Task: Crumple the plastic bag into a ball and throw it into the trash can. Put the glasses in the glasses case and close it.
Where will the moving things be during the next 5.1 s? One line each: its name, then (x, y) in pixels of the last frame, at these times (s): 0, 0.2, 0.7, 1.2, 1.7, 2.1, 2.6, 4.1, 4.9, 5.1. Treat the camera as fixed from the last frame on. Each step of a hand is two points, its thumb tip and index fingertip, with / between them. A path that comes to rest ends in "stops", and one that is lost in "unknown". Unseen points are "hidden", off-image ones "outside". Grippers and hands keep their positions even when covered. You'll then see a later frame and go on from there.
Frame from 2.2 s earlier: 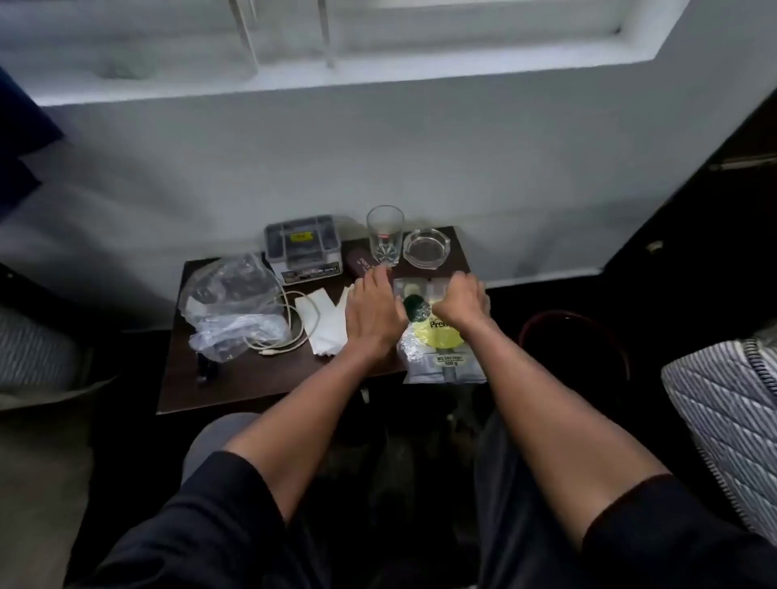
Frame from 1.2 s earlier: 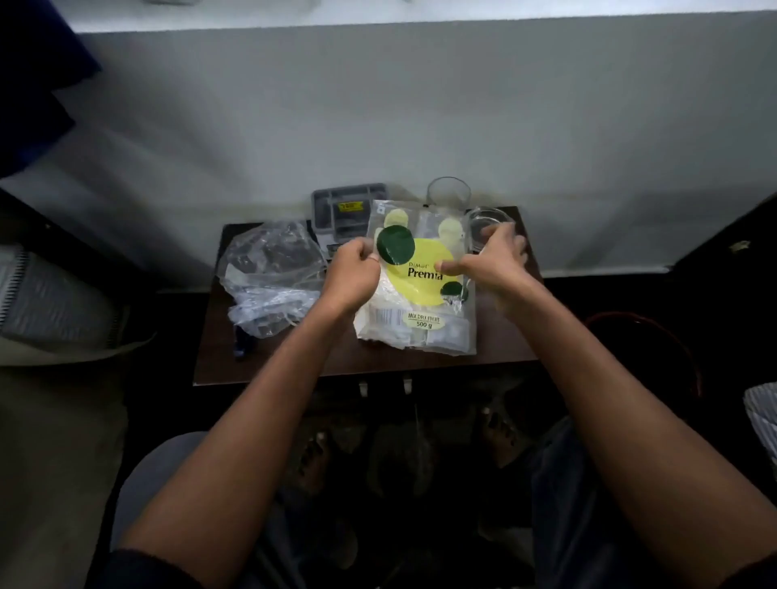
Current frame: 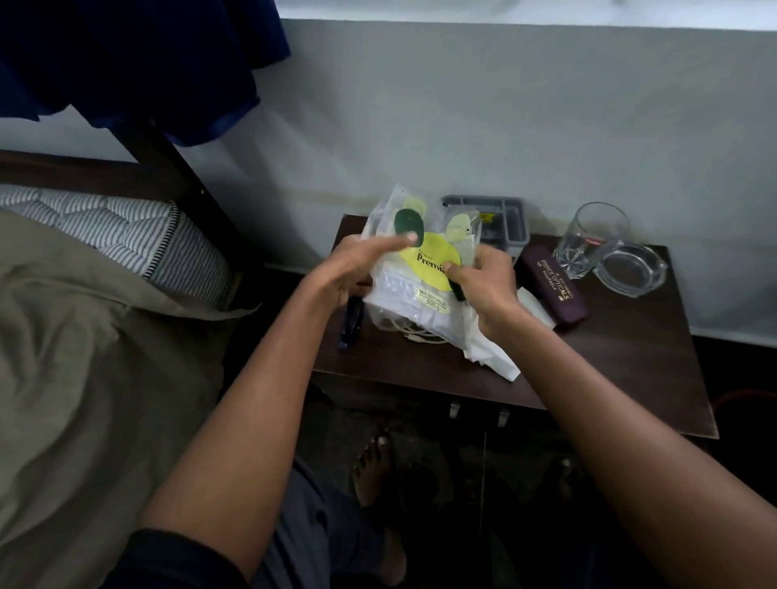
yellow and green printed plastic bag: (422, 267) (436, 247) (510, 280) (587, 305) outside outside outside (739, 437) stops
clear plastic bag: (382, 304) (419, 298) (500, 304) (577, 317) (751, 375) outside outside hidden hidden hidden
left hand: (420, 235)/(403, 248) (411, 263)/(410, 257) (446, 286)/(483, 270) (567, 294)/(545, 247) outside/(730, 306) outside outside (453, 282)/(459, 284) (404, 304)/(409, 296) (406, 307)/(413, 302)
right hand: (444, 266)/(444, 254) (460, 255)/(487, 243) (554, 299)/(557, 289) (661, 307)/(629, 286) outside outside outside (465, 292)/(467, 293) (443, 327)/(437, 328) (439, 335)/(430, 325)

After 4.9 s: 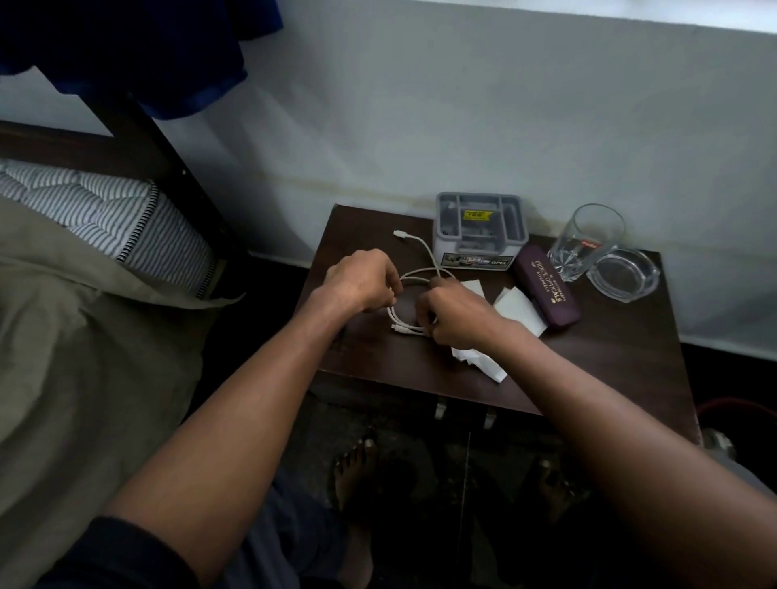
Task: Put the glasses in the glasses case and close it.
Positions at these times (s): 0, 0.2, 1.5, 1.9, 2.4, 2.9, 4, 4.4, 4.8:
blue glasses: (341, 307) (341, 307) (341, 307) (341, 307) (341, 307) (341, 307) (367, 275) (468, 278) (503, 297)
maroon glasses case: (545, 287) (545, 287) (544, 307) (531, 305) (510, 326) (510, 336) stops
left hand: (394, 300)/(399, 291) (396, 303)/(403, 298) (545, 283)/(505, 273) (523, 284)/(526, 300) (497, 310)/(469, 281) (439, 295)/(426, 279) (368, 289)/(363, 271) (462, 278)/(454, 281) (499, 299)/(488, 308)
right hand: (432, 326)/(427, 326) (429, 333)/(419, 323) (534, 308)/(564, 290) (550, 314)/(534, 302) (548, 312)/(542, 286) (462, 297)/(450, 292) (366, 283)/(361, 276) (464, 277)/(470, 275) (499, 297)/(494, 294)

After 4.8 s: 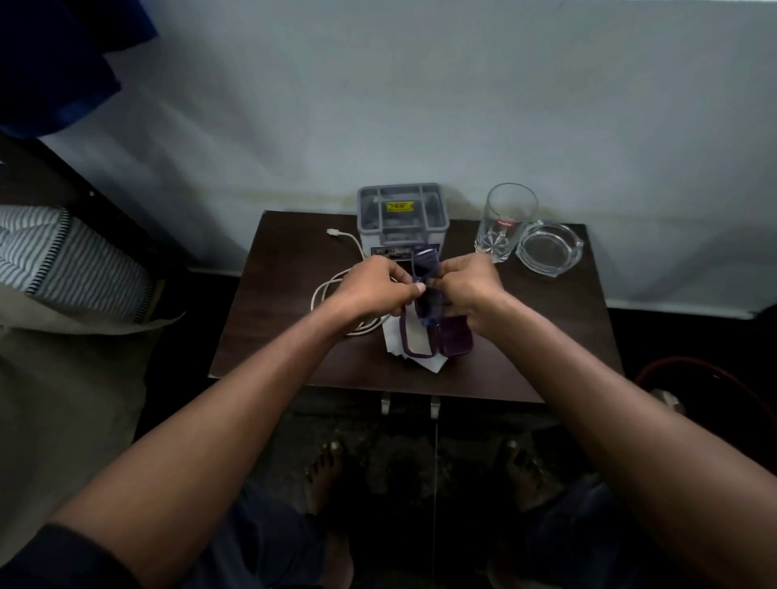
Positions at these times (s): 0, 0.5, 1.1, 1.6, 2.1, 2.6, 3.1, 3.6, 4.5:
blue glasses: (427, 285) (416, 316) (424, 273) (415, 307) (412, 313) (411, 315) hidden hidden hidden
maroon glasses case: (436, 328) (436, 328) (436, 328) (436, 328) (436, 328) (430, 313) (423, 311) (424, 272) (513, 296)
left hand: (422, 288)/(412, 297) (419, 304)/(405, 317) (411, 259)/(408, 275) (413, 290)/(409, 280) (411, 298)/(396, 292) (405, 309)/(374, 277) (414, 306)/(408, 317) (415, 290)/(411, 248) (455, 300)/(455, 276)
right hand: (426, 285)/(421, 283) (433, 314)/(430, 294) (432, 270)/(439, 264) (423, 311)/(425, 316) (432, 313)/(426, 308) (446, 288)/(463, 266) (429, 289)/(430, 281) (417, 306)/(419, 258) (508, 326)/(527, 280)

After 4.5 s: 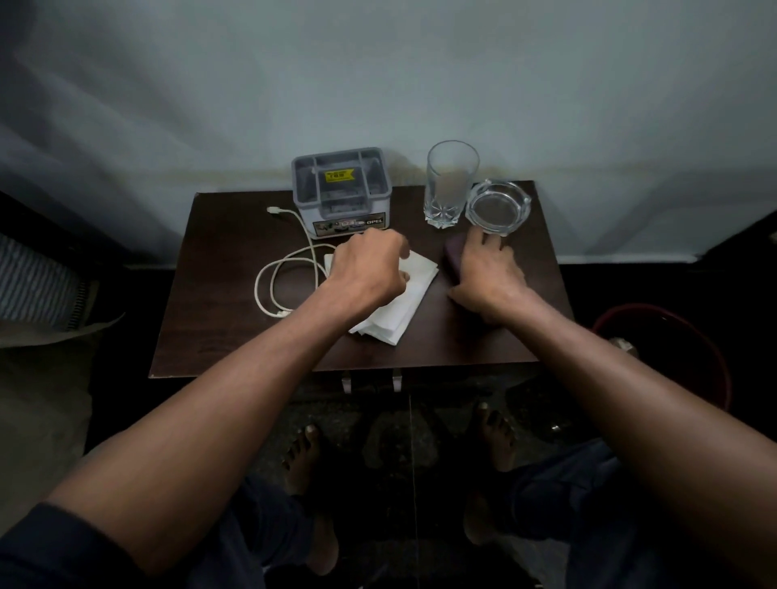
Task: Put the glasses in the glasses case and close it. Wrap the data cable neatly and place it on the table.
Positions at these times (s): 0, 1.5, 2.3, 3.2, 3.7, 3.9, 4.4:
maroon glasses case: (459, 257) (404, 280) stops
white data cable: (291, 277) (281, 272) (322, 368) (319, 363) (381, 286) (350, 258) (347, 318)
left hand: (405, 269)/(403, 244) (287, 236)/(284, 250) (290, 320)/(303, 322) (323, 201)/(347, 215) (323, 254)/(329, 260) (283, 175)/(274, 163) (330, 252)/(335, 279)
right hand: (461, 291)/(477, 242) (287, 254)/(257, 219) (324, 338)/(332, 351) (316, 337)/(334, 341) (332, 233)/(340, 259) (307, 241)/(326, 297) (310, 342)/(344, 368)

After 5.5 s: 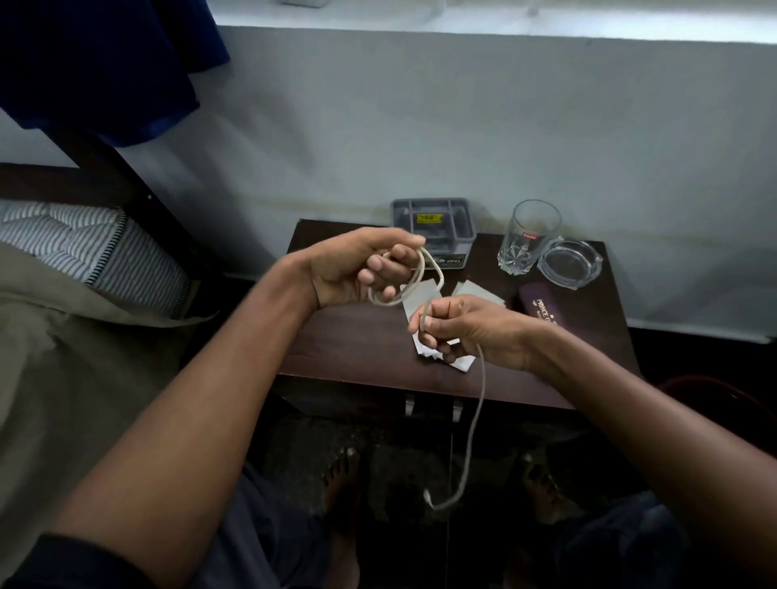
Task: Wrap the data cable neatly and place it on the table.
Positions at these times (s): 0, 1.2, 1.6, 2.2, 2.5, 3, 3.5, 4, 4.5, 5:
white data cable: (416, 285) (417, 261) (428, 289) (400, 297) (420, 279) (410, 270) (412, 260) (416, 258) (426, 252) (425, 252)
left hand: (423, 242)/(397, 252) (407, 207)/(419, 225) (422, 270)/(417, 304) (403, 238)/(400, 266) (431, 241)/(427, 280) (413, 228)/(415, 263) (404, 224)/(412, 252) (404, 218)/(401, 244) (415, 219)/(413, 244) (415, 223)/(413, 250)
right hand: (419, 324)/(416, 334) (412, 295)/(416, 308) (408, 296)/(431, 320) (402, 310)/(423, 343) (450, 250)/(449, 261) (434, 267)/(417, 268) (431, 293)/(423, 299) (437, 277)/(434, 276) (453, 257)/(458, 248) (448, 259)/(456, 254)

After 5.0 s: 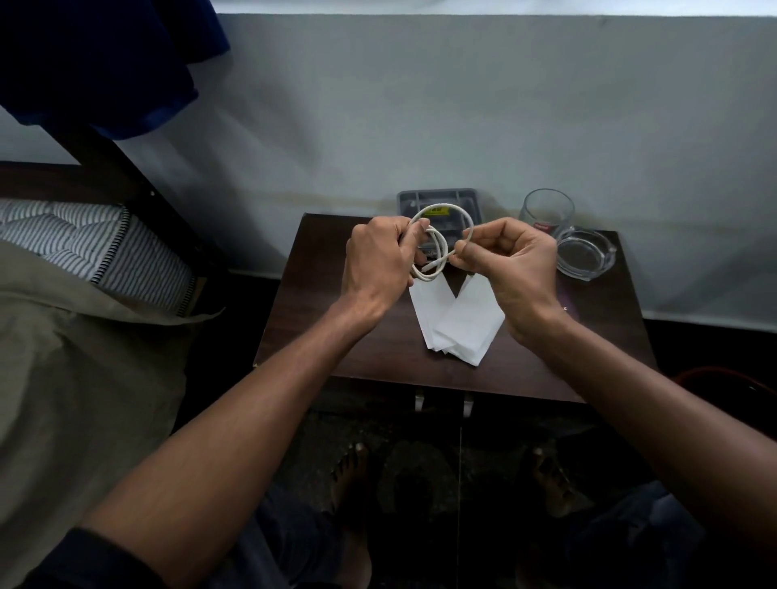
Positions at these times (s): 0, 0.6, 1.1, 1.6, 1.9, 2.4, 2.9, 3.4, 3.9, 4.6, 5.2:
white data cable: (435, 244) (410, 236) (405, 242) (388, 243) (368, 245) (368, 242) (364, 234) (370, 237) (358, 254) (358, 259) (392, 267)
left hand: (425, 213)/(422, 242) (399, 202)/(408, 229) (390, 220)/(403, 238) (377, 242)/(377, 249) (363, 242)/(360, 252) (358, 257)/(369, 247) (361, 261)/(338, 217) (346, 268)/(365, 208) (360, 234)/(354, 249) (355, 274)/(347, 245) (381, 237)/(384, 260)
right hand: (459, 250)/(467, 245) (429, 298)/(440, 272) (430, 278)/(432, 269) (410, 283)/(396, 271) (404, 277)/(395, 255) (372, 266)/(362, 250) (379, 271)/(375, 250) (382, 273)/(367, 261) (382, 264)/(380, 247) (369, 282)/(358, 267) (402, 252)/(397, 252)

